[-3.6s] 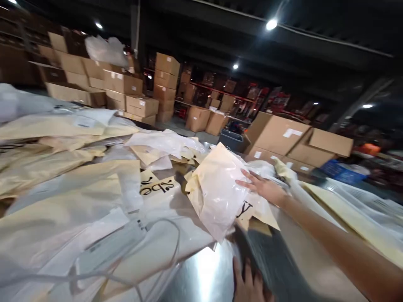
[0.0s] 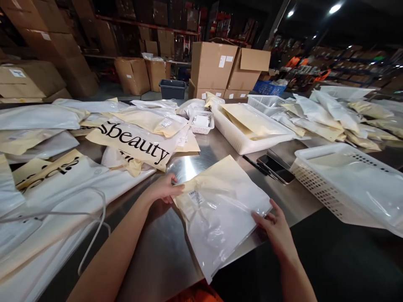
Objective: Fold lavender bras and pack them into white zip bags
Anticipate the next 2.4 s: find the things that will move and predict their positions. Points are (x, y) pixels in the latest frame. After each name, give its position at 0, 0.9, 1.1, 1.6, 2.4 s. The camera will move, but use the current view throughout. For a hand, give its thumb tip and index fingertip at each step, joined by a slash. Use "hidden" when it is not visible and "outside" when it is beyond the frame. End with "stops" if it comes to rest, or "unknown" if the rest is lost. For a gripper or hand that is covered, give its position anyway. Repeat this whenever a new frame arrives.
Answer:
crinkled white and cream zip bag: (219, 211) (216, 204) (213, 210) (204, 214) (205, 216)
left hand: (184, 189)/(176, 185) (181, 184)/(175, 188) (186, 185)/(177, 189) (181, 184)/(176, 190) (241, 275)/(229, 261)
right hand: (251, 212)/(268, 199) (184, 255)/(178, 228) (178, 275)/(173, 242) (170, 288)/(167, 249) (245, 242)/(244, 235)

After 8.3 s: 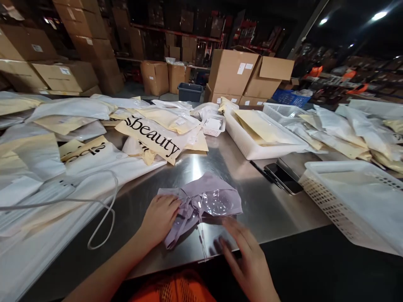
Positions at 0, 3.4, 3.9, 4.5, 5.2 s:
lavender bra: (198, 206) (230, 230) (208, 230) (185, 222) (197, 218)
smooth white sbeauty zip bag: hidden hidden hidden (40, 225) (84, 206)
left hand: (177, 207)/(182, 203) (186, 209)/(178, 184) (141, 250)/(152, 242) outside/(6, 290) (129, 154)/(122, 156)
right hand: (223, 241)/(218, 222) (361, 223)/(341, 203) (217, 205)/(211, 195) (190, 212)/(188, 215) (191, 206)/(187, 206)

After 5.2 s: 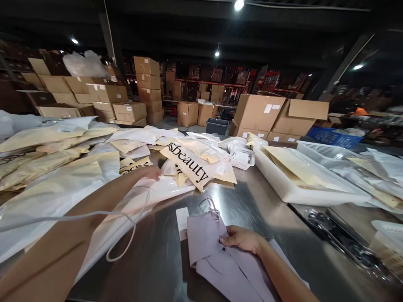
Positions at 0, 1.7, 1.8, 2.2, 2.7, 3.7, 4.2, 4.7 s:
lavender bra: (227, 260) outside outside outside outside outside hidden hidden
smooth white sbeauty zip bag: (123, 216) (221, 204) (240, 222) (236, 235) (247, 246) (255, 249) (275, 254) (277, 254)
left hand: (165, 176)/(159, 177) (236, 248)/(228, 233) (234, 249)/(237, 248) (211, 247)/(236, 256) (214, 247)/(236, 261) outside/(259, 298) (224, 224)/(224, 225) (231, 265)/(250, 249)
right hand: (221, 242)/(215, 242) outside/(243, 294) unknown

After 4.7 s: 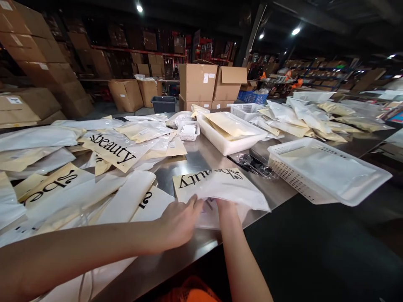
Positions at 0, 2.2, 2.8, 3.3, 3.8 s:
smooth white sbeauty zip bag: (220, 195) (206, 192) (216, 206) (224, 199) (223, 202)
right hand: (211, 171)/(205, 176) (247, 218)/(247, 229) (268, 230)/(274, 251) (289, 172)/(282, 181) (273, 217)/(267, 220)

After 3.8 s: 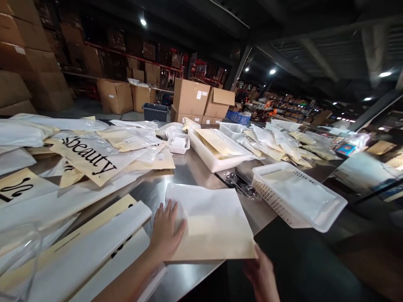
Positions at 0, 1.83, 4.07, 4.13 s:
smooth white sbeauty zip bag: (208, 222) (308, 191) (306, 194) (306, 194)
left hand: (182, 219)/(178, 202) (189, 234)/(191, 215) outside outside
right hand: (257, 242)/(251, 245) (280, 183)/(294, 177) (239, 252)/(231, 257) (238, 251)/(231, 258)

